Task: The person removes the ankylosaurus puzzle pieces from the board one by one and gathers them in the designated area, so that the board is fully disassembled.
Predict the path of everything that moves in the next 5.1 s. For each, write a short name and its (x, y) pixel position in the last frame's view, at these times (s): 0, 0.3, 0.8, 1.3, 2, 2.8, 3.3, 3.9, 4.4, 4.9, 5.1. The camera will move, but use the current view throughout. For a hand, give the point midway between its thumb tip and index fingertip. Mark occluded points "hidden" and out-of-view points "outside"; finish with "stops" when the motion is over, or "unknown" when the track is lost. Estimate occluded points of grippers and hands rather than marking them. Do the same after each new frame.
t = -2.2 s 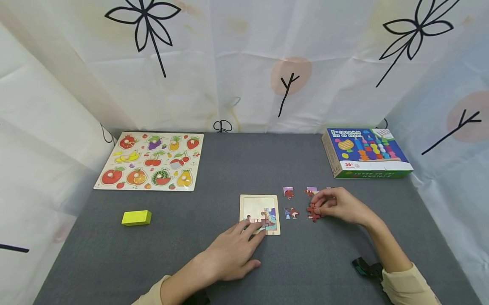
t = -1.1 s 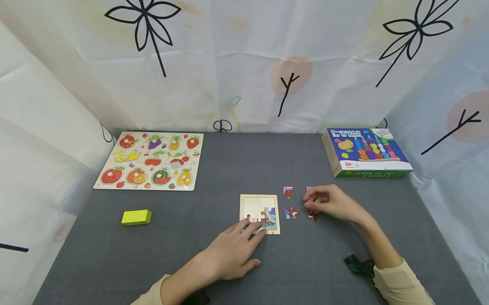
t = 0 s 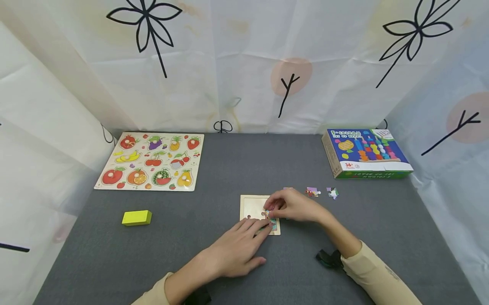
blue and brown puzzle piece: (269, 214) (269, 214) (269, 214) (269, 215) (285, 213) (326, 211) (337, 213) stops
right hand: (266, 214) (267, 213) (267, 213) (269, 214) (284, 212) (328, 208) (338, 211) (339, 212) (339, 209) (329, 207) (320, 207)

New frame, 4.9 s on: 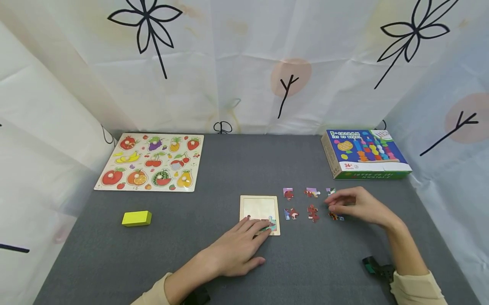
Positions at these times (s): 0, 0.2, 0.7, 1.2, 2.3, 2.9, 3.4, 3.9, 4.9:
teal and red corner puzzle piece: hidden hidden (249, 223) (249, 224) (250, 224) (260, 222) (278, 224) (291, 235) (293, 237)
left hand: (268, 246) (268, 248) (269, 259) (270, 266) stops
right hand: (329, 207) (320, 207) (284, 213) (253, 220) (249, 220) (262, 218) (279, 220) (293, 230) (293, 231)

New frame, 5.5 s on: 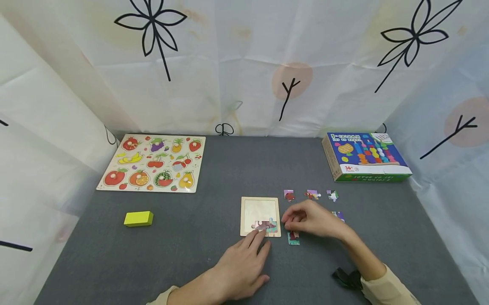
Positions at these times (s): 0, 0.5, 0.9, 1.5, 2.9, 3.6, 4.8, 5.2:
brown puzzle piece with teal edge: (261, 225) (261, 225) (261, 228) (261, 227) (285, 225) (311, 235) (317, 240) (317, 240)
right hand: (285, 227) (263, 226) (256, 226) (257, 226) (285, 224) (311, 234) stops

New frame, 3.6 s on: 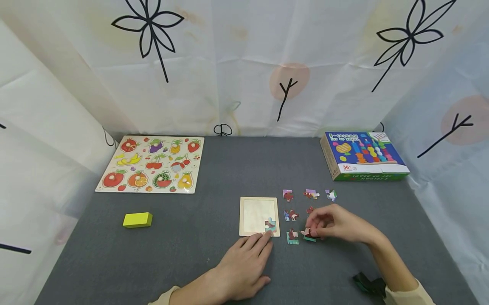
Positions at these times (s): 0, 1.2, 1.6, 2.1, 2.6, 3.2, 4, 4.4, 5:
teal and brown corner puzzle piece: (270, 225) (270, 225) (270, 225) (270, 225) (270, 225) (270, 226) (269, 226) (269, 226) (283, 225)
left hand: (272, 265) (272, 265) (272, 265) (271, 262) (272, 260) (265, 249) (248, 230) unknown
right hand: (310, 233) (313, 236) (311, 233) (300, 227) (280, 224) (269, 225) (270, 226) (269, 224) (285, 223)

